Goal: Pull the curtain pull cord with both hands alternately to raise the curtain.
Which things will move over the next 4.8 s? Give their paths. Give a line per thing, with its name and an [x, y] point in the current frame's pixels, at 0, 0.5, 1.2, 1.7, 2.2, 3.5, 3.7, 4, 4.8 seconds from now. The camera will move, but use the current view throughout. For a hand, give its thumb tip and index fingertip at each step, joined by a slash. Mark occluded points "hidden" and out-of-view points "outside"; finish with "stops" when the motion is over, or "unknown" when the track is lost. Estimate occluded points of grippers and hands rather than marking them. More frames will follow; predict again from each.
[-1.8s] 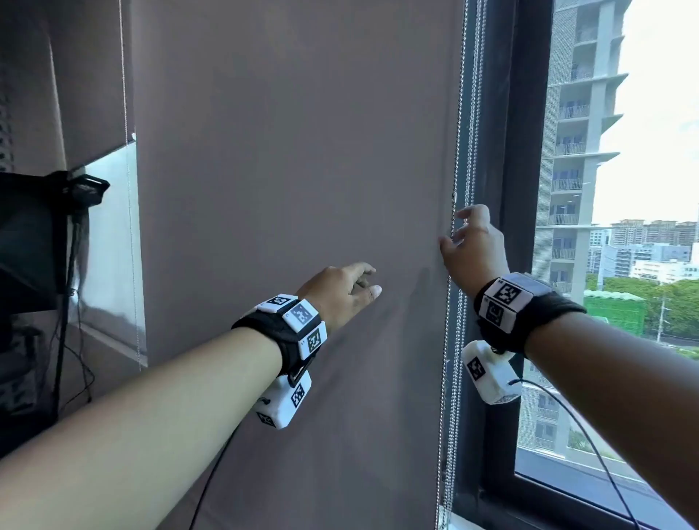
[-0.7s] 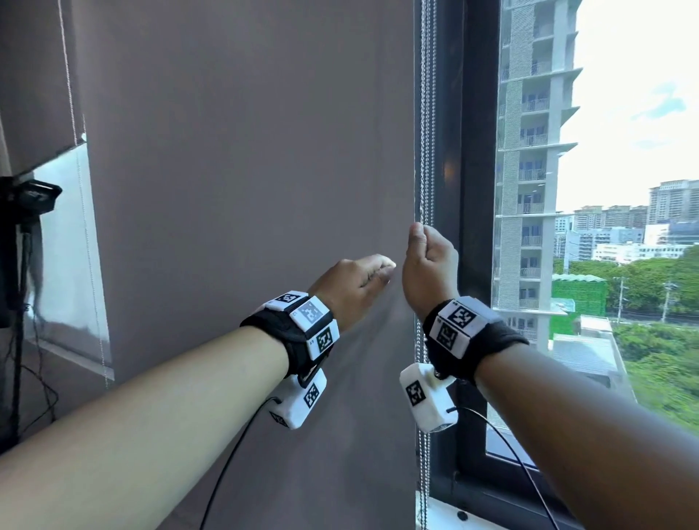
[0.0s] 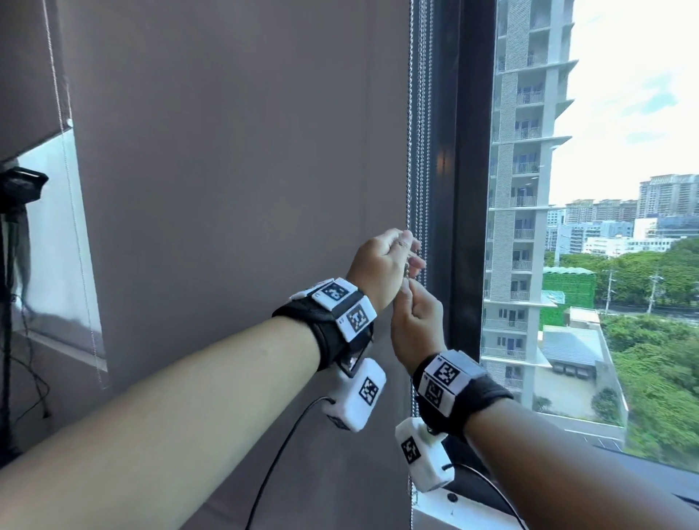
metal bead pull cord: [408, 262] [399, 264] [405, 270] [407, 281] [399, 269] [395, 295] [408, 291] [416, 268] [420, 281]
gray roller curtain: [246, 251] [238, 259] [245, 245] [247, 252] [244, 254] [239, 236] [244, 238] [250, 232] [247, 210]
left hand: [406, 232]/[417, 252] [390, 232]/[401, 250] [393, 307]/[405, 307] [386, 288]/[404, 292] [387, 213]/[416, 229] [396, 322]/[404, 334] [386, 276]/[403, 284] [398, 204]/[428, 224] [417, 305]/[433, 315]
right hand: [403, 279]/[402, 309] [409, 303]/[392, 310] [402, 172]/[405, 208] [406, 226]/[409, 263] [396, 273]/[402, 310] [398, 228]/[404, 258] [408, 227]/[409, 265] [414, 254]/[417, 290] [438, 271]/[414, 269]

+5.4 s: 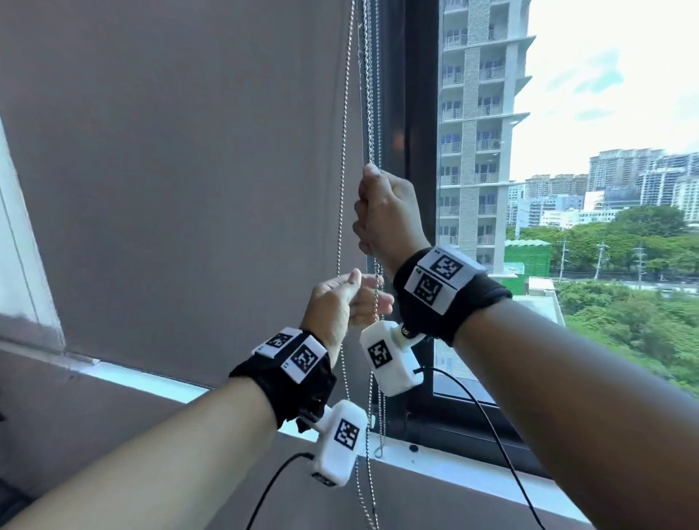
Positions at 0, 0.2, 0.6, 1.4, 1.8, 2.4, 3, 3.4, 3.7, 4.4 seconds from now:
metal bead pull cord: [372, 264] [371, 253] [367, 225] [357, 249] [349, 258] [362, 251] [365, 253] [362, 241] [353, 247] [363, 260]
gray roller curtain: [191, 186] [189, 181] [188, 175] [174, 155] [172, 155] [180, 154] [180, 150] [172, 135] [171, 130] [163, 117]
left hand: [359, 272]/[381, 286] [349, 225]/[372, 238] [352, 149]/[385, 164] [357, 269]/[364, 277] [365, 281]/[367, 283] [348, 241]/[370, 243] [359, 214]/[367, 235] [358, 236]/[366, 256] [352, 275]/[363, 276] [353, 277]/[367, 271]
right hand: [372, 170]/[378, 196] [375, 188]/[377, 219] [362, 221]/[367, 252] [372, 216]/[351, 220] [351, 173]/[362, 201] [361, 214]/[362, 248] [348, 291]/[351, 311] [376, 242]/[356, 230] [362, 172]/[338, 185] [361, 183]/[360, 212]

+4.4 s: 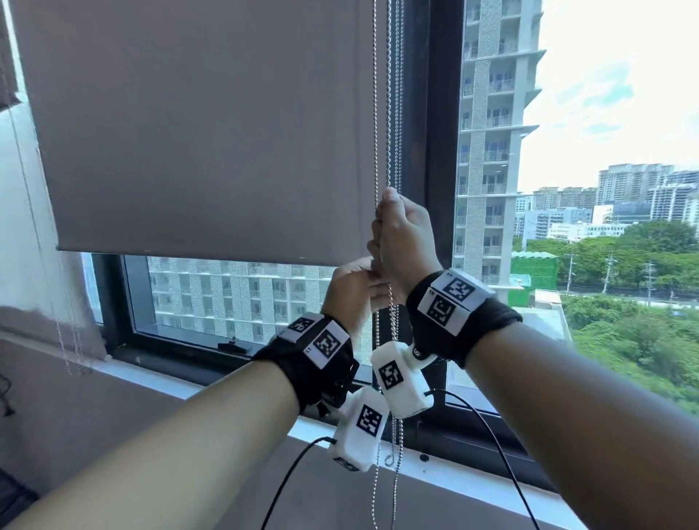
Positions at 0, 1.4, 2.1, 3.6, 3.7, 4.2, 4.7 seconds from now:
metal bead pull cord: [389, 268] [387, 247] [386, 261] [386, 248] [383, 256] [394, 255] [399, 244]
gray roller curtain: [208, 126] [210, 106] [206, 87] [196, 69] [194, 64] [194, 47] [183, 35]
left hand: [378, 284]/[393, 278] [388, 255]/[400, 264] [391, 285]/[395, 293] [381, 277]/[393, 272] [378, 286]/[389, 285] [387, 263]/[402, 275] [392, 192]/[418, 209]
right hand: [389, 192]/[389, 220] [395, 193]/[375, 202] [386, 193]/[386, 219] [389, 175]/[366, 185] [386, 171]/[364, 191] [393, 198]/[392, 223] [394, 249]/[393, 277]

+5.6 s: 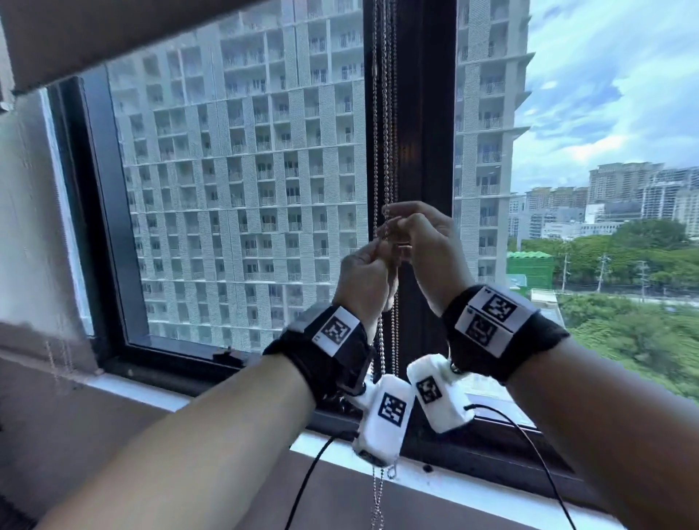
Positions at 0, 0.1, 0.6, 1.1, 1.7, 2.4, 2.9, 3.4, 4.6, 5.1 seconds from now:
metal bead pull cord: [386, 251] [382, 258] [379, 271] [394, 247] [389, 270] [378, 280] [380, 263] [385, 272] [383, 282] [384, 272]
gray roller curtain: [104, 27] [81, 27] [62, 35] [27, 21] hidden hidden hidden hidden hidden hidden
left hand: [389, 254]/[403, 265] [385, 280]/[396, 285] [385, 280]/[400, 293] [385, 210]/[406, 219] [384, 242]/[399, 248] [384, 298]/[394, 307] [363, 214]/[389, 235] [382, 242]/[397, 246] [387, 307]/[403, 315] [370, 267]/[384, 278]
right hand: [406, 224]/[383, 218] [397, 200]/[375, 203] [378, 185]/[382, 212] [391, 248]/[387, 281] [403, 294]/[384, 302] [375, 198]/[371, 220] [377, 242]/[363, 257] [378, 289]/[377, 312] [373, 196]/[380, 223] [376, 250]/[376, 277]

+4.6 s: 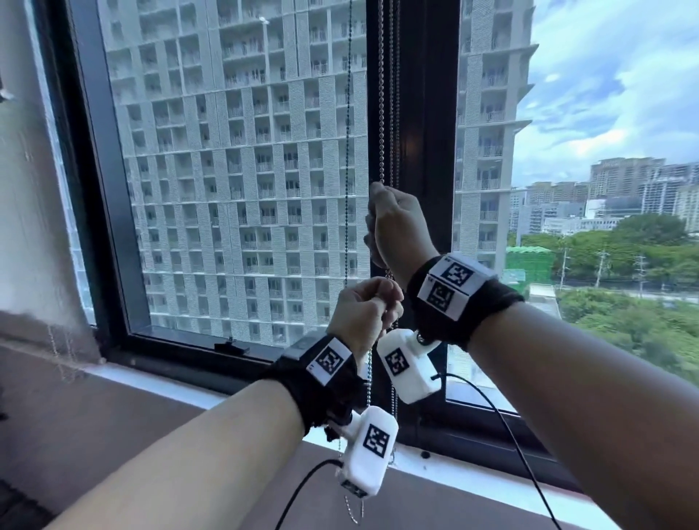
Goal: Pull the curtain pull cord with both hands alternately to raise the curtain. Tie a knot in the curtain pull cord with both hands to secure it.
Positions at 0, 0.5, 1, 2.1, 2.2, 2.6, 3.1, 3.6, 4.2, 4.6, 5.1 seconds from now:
metal bead pull cord: [384, 271] [386, 261] [392, 256] [375, 234] [373, 232] [388, 229] [401, 226] [398, 233] [395, 232] [392, 248] [395, 220]
left hand: [388, 295]/[405, 303] [372, 256]/[385, 267] [397, 232]/[403, 239] [373, 250]/[388, 253] [371, 249]/[386, 252] [391, 242]/[393, 246] [413, 241]/[416, 245] [400, 237]/[406, 258] [399, 195]/[404, 208] [378, 200]/[393, 213] [389, 213]/[395, 223]
right hand: [376, 186]/[383, 212] [378, 239]/[378, 266] [386, 250]/[384, 279] [374, 155]/[363, 179] [372, 154]/[360, 176] [379, 166]/[371, 175] [399, 178]/[390, 182] [395, 196]/[395, 177] [387, 238]/[379, 243] [394, 252]/[405, 261] [390, 172]/[385, 192]

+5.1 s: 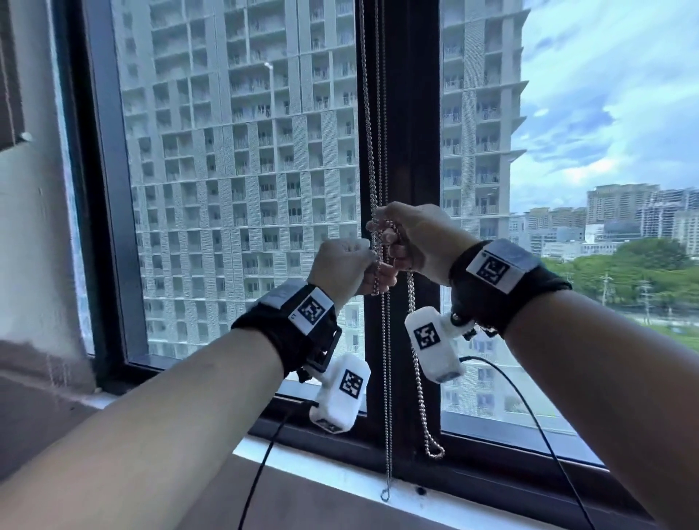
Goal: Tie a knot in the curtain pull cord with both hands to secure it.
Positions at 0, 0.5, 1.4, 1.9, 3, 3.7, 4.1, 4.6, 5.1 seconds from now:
metal bead pull cord: [380, 257] [384, 249] [377, 263] [374, 261] [383, 266] [382, 270] [378, 266] [378, 271] [379, 274]
left hand: [373, 251]/[380, 259] [374, 236]/[373, 251] [382, 244]/[392, 259] [357, 262]/[364, 269] [385, 320]/[386, 325] [368, 301]/[375, 310] [378, 276]/[380, 288] [386, 294]/[396, 304] [388, 321]/[397, 330]
right hand: [374, 214]/[370, 231] [381, 226]/[376, 240] [369, 227]/[365, 239] [353, 248]/[360, 246] [376, 256]/[378, 253] [382, 256]/[377, 240] [383, 258]/[376, 236] [374, 253]/[379, 241] [372, 259]/[380, 250]

